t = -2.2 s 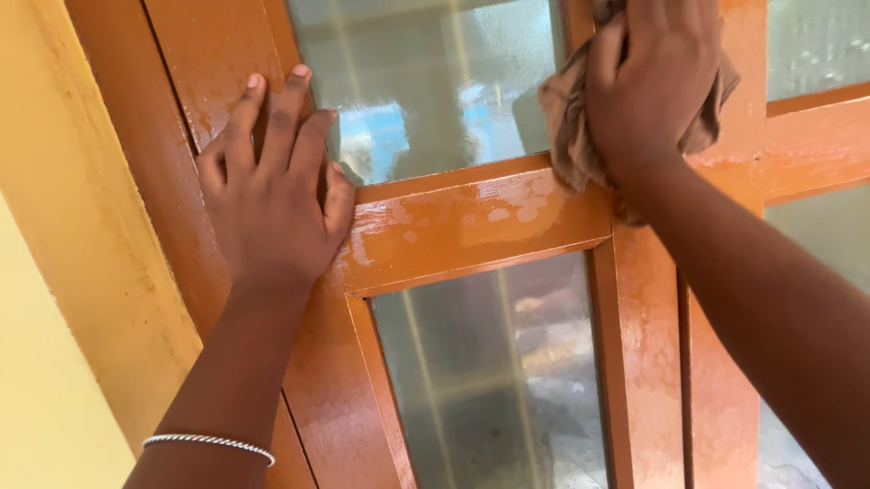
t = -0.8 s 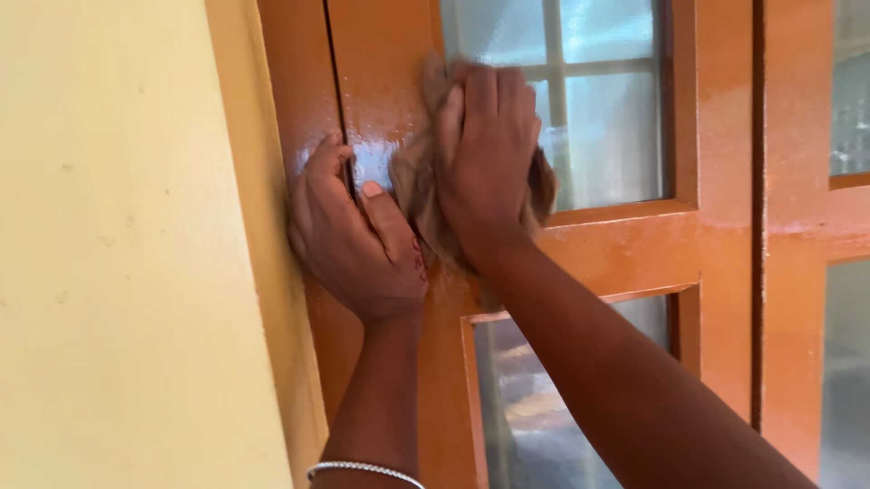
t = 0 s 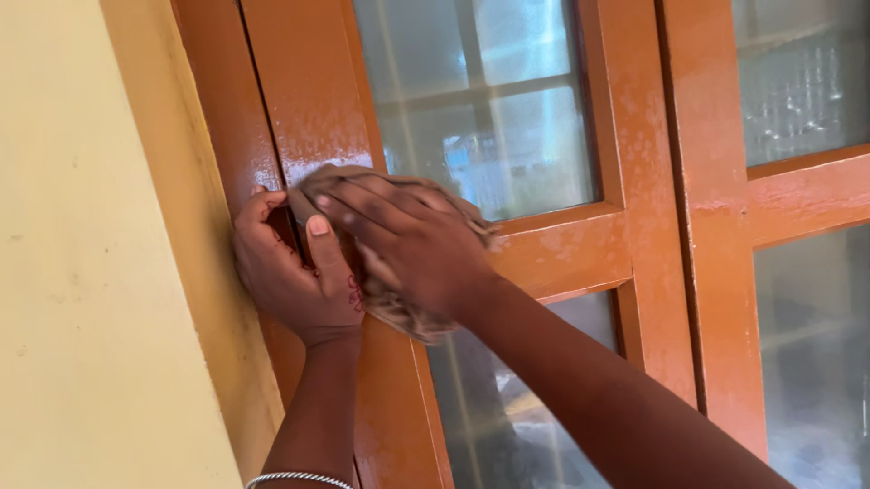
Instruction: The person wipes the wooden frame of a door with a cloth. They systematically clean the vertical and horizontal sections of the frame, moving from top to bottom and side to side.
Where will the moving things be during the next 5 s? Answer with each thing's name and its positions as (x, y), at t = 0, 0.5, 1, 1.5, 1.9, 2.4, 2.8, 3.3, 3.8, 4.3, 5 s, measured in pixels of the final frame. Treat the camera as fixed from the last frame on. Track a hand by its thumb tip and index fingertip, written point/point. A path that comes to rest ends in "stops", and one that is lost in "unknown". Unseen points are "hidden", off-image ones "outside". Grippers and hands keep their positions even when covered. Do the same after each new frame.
brown cloth: (391, 244) (558, 224) (641, 172) (613, 204) (671, 157) (713, 130) (745, 116) (765, 117) (776, 124) (787, 127) (807, 118)
left hand: (316, 212)/(282, 197) (323, 217)/(323, 227) (329, 221)/(323, 231) (328, 232)/(318, 241) (312, 241)/(300, 247) (396, 154)/(381, 139) (695, 83)/(690, 20) (709, 93)/(692, 24) (732, 161)/(697, 28) (720, 195)/(706, 38) (718, 188)/(699, 42)
right hand: (360, 246)/(325, 195) (537, 211)/(521, 179) (642, 145)/(645, 114) (614, 191)/(591, 167) (658, 135)/(638, 99) (712, 107)/(706, 88) (753, 84)/(752, 45) (767, 89)/(763, 56) (779, 97)/(778, 55) (802, 92)/(806, 57) (812, 75)/(816, 47)

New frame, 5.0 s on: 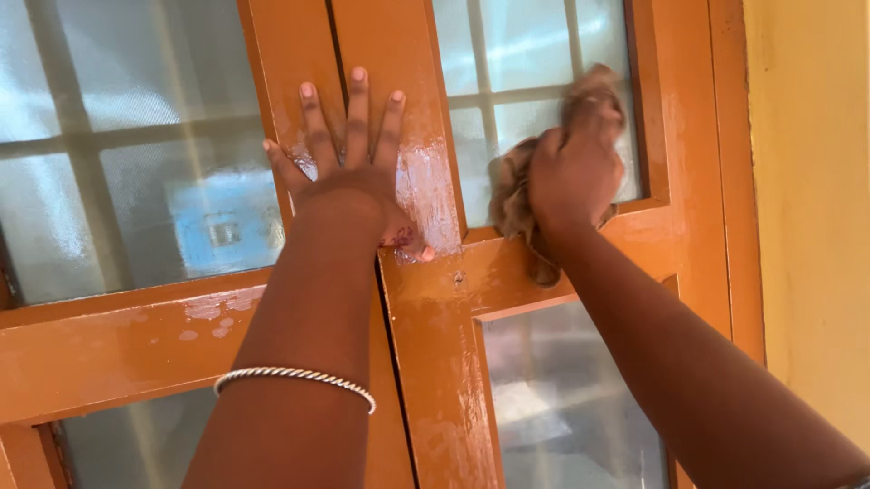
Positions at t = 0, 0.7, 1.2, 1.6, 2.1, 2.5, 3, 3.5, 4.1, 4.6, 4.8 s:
brown cloth: (557, 177) (542, 177) (574, 192) (573, 199) (589, 217) (600, 216) (607, 225) (689, 121) (706, 121) (711, 152) (712, 165)
left hand: (422, 256)/(396, 93) (458, 285)/(398, 103) (457, 285)/(396, 104) (461, 287)/(398, 104) (463, 284)/(404, 106) (453, 285)/(405, 105) (453, 287)/(406, 106) (456, 286)/(404, 107) (451, 282)/(401, 111) stops
right hand: (549, 133)/(562, 102) (537, 155)/(525, 139) (570, 159)/(563, 129) (558, 184)/(550, 153) (591, 185)/(576, 158) (607, 184)/(605, 152) (600, 201)/(593, 176) (652, 107)/(654, 78) (706, 76)/(707, 37) (709, 128)/(716, 85) (713, 143)/(717, 99)

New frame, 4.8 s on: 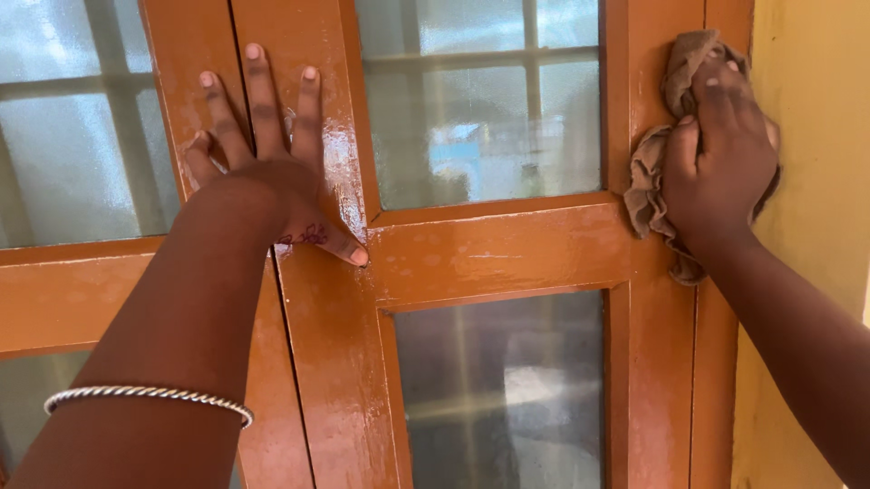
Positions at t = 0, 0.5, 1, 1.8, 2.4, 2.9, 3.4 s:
brown cloth: (696, 156) (682, 202) (534, 230) (425, 255) (555, 248) (632, 208) (698, 129)
left hand: (359, 266)/(310, 73) (357, 259)/(313, 73) (381, 167)/(323, 74) (379, 212)/(324, 76) (361, 253)/(314, 78) (365, 247)/(307, 77) (361, 245)/(293, 78)
right hand: (699, 129)/(708, 75) (686, 178)/(704, 127) (524, 198)/(525, 155) (398, 254)/(393, 186) (527, 246)/(521, 186) (642, 172)/(657, 120) (702, 80)/(697, 26)

